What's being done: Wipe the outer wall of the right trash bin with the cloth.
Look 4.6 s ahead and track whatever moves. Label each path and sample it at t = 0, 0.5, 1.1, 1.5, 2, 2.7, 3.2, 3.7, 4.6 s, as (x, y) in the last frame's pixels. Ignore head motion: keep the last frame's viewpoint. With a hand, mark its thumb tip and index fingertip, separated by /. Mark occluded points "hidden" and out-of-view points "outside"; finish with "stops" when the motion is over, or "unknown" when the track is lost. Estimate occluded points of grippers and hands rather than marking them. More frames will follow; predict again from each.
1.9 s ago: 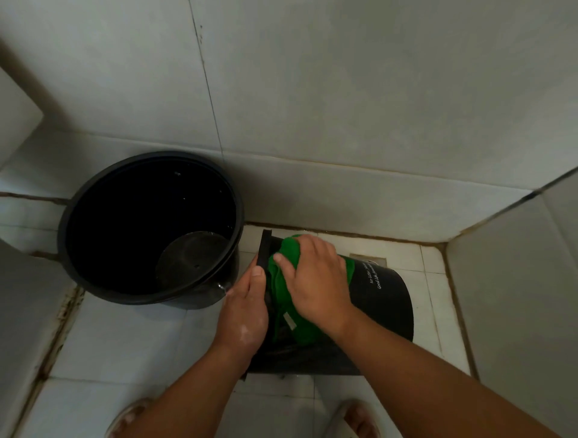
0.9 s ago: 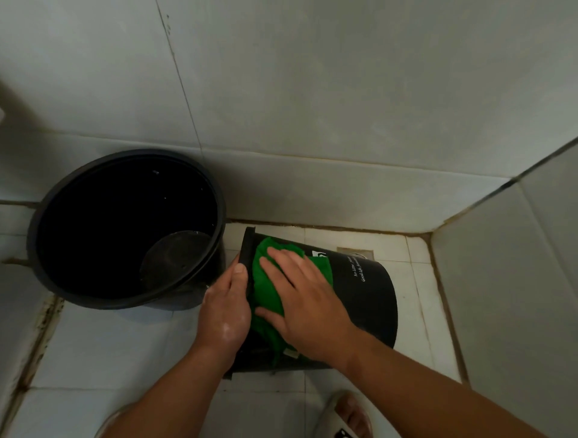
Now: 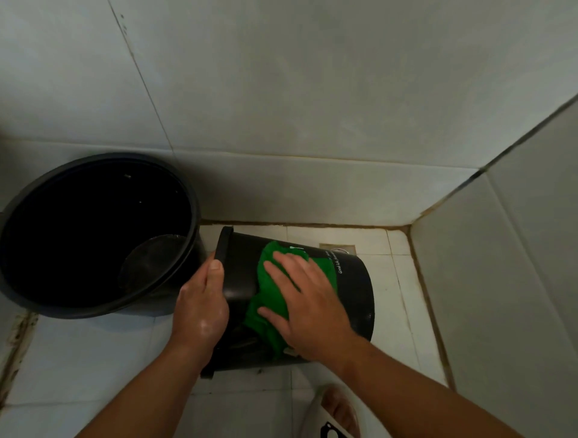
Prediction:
black trash bin: (291, 302) (294, 285) (291, 297) stops
green cloth: (282, 294) (346, 282) (312, 288) (307, 288) (327, 291) (284, 289) (274, 296) (288, 313) (335, 292)
left hand: (212, 258)/(235, 255) (214, 268)/(223, 244) (214, 261)/(226, 244) (213, 263)/(224, 247) (214, 260)/(223, 244) (214, 263)/(228, 247) (215, 257)/(219, 251) (212, 257)/(216, 247) (213, 255)/(231, 249)
right hand: (259, 308)/(269, 263) (345, 245)/(346, 249) (293, 279)/(303, 254) (279, 283)/(297, 259) (287, 270)/(306, 248) (256, 271)/(247, 234) (248, 292)/(226, 266) (266, 346)/(239, 319) (323, 263)/(327, 250)

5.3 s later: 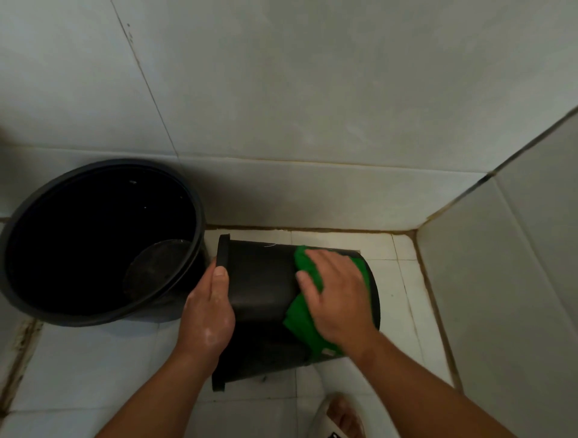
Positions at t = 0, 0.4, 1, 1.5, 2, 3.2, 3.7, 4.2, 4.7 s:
black trash bin: (296, 308) (299, 308) (298, 307) (297, 307) (297, 305) (307, 316) (304, 313) stops
green cloth: (323, 298) (349, 307) (346, 234) (326, 283) (327, 266) (265, 284) (284, 289) (270, 299) (347, 281)
left hand: (217, 263)/(234, 255) (219, 262)/(237, 253) (219, 260)/(239, 258) (218, 261)/(234, 254) (220, 260)/(234, 253) (229, 276)/(233, 257) (225, 269)/(229, 253) (225, 267)/(227, 254) (223, 265)/(225, 248)
right hand: (299, 271)/(307, 250) (343, 286)/(340, 246) (339, 243)/(344, 189) (319, 278)/(320, 244) (307, 261)/(316, 240) (250, 300)/(247, 263) (260, 318)/(262, 278) (236, 319)/(243, 284) (346, 275)/(351, 261)

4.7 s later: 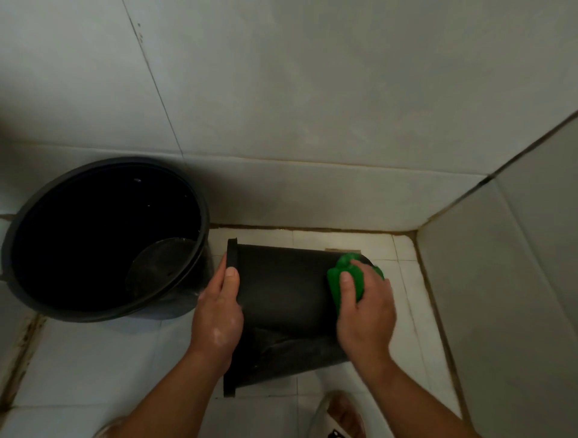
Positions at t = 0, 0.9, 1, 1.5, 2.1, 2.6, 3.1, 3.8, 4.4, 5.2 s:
black trash bin: (303, 311) (306, 299) (305, 299) (303, 300) (305, 302) (305, 303) (303, 304) (301, 302) (298, 292) (296, 293)
green cloth: (350, 280) (349, 258) (336, 257) (267, 284) (275, 283) (307, 271) (304, 281) (353, 279) (314, 250) (262, 257)
left hand: (227, 263)/(228, 247) (230, 272)/(225, 248) (229, 270)/(226, 245) (225, 275)/(226, 254) (230, 269)/(232, 251) (230, 258)/(227, 245) (229, 260)/(228, 246) (227, 248)/(226, 240) (216, 266)/(221, 245) (219, 260)/(228, 247)
right hand: (348, 274)/(353, 260) (347, 246)/(353, 239) (322, 245)/(326, 237) (244, 314)/(237, 282) (256, 305)/(254, 276) (291, 265)/(296, 244) (285, 295)/(289, 267) (337, 271)/(345, 258) (295, 243)/(300, 232) (236, 274)/(242, 251)

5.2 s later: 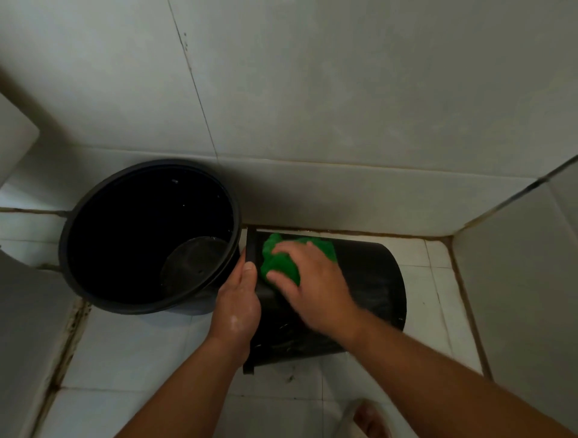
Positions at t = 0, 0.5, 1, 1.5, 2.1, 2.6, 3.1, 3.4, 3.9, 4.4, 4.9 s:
black trash bin: (326, 296) (329, 298) (328, 296) (330, 297) (333, 303) (333, 306) (333, 306) (335, 303) (332, 295) stops
green cloth: (293, 258) (374, 267) (361, 286) (374, 271) (308, 272) (334, 281) (306, 317) (390, 301) (321, 257) (301, 285) (319, 279)
left hand: (251, 260)/(259, 247) (250, 263)/(257, 244) (251, 254)/(256, 240) (257, 263)/(254, 241) (261, 258)/(262, 247) (261, 256)/(263, 246) (259, 255)/(260, 243) (261, 247)/(264, 239) (257, 265)/(260, 249) (261, 253)/(258, 253) (258, 259)/(259, 252)
right hand: (268, 275)/(273, 252) (369, 256)/(379, 246) (344, 289)/(350, 266) (364, 261)/(375, 249) (290, 287)/(290, 263) (312, 291)/(316, 267) (277, 347)/(280, 309) (380, 300)/(390, 278) (300, 254)/(304, 239) (285, 310)/(282, 274) (299, 291)/(302, 260)

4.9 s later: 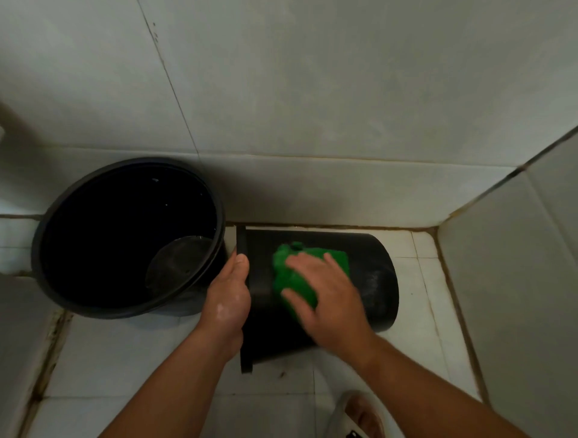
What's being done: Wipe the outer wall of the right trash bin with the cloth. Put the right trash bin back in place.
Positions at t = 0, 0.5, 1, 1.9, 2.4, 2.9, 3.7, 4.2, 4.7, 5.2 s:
black trash bin: (319, 291) (315, 287) (319, 299) (314, 302) (311, 301) (313, 305) (315, 306) (318, 307) (362, 255) (386, 264)
green cloth: (305, 275) (285, 311) (312, 272) (309, 324) (360, 267) (337, 293) (357, 257) (361, 281) (528, 326) (501, 295)
left hand: (244, 257)/(245, 250) (240, 247)/(242, 250) (239, 258)/(242, 250) (235, 249)/(239, 248) (236, 252)/(233, 247) (235, 253)/(235, 248) (236, 262)/(242, 258) (242, 259)/(243, 252) (407, 296)/(426, 259) (360, 308)/(374, 274)
right hand: (286, 288)/(288, 256) (262, 342)/(255, 307) (289, 262)/(299, 240) (279, 350)/(287, 306) (345, 259)/(356, 245) (308, 316)/(314, 278) (337, 238)/(347, 236) (341, 295)/(346, 260) (536, 295)/(537, 289) (564, 268)/(468, 226)

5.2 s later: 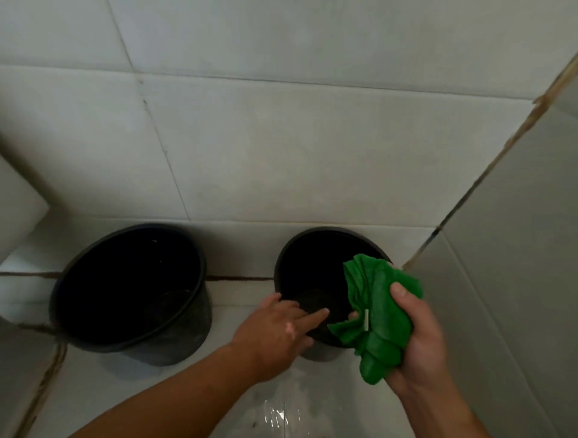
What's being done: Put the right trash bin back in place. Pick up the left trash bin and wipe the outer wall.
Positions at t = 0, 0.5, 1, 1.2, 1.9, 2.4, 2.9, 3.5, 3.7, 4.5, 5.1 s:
black trash bin: (134, 294) (128, 294) (155, 317) (174, 363) hidden hidden hidden hidden hidden hidden hidden
green cloth: (377, 312) (249, 314) (251, 317) (249, 337) outside (20, 325) outside outside outside outside (26, 354)
left hand: (306, 339)/(319, 311) (175, 318)/(175, 305) (126, 309)/(137, 307) (102, 354)/(128, 353) outside outside outside outside outside outside outside/(3, 324)
right hand: (391, 287)/(367, 268) (246, 290)/(241, 272) (247, 286)/(236, 277) (240, 295)/(229, 295) outside outside outside outside outside (18, 356)/(6, 239) (49, 276)/(63, 268)

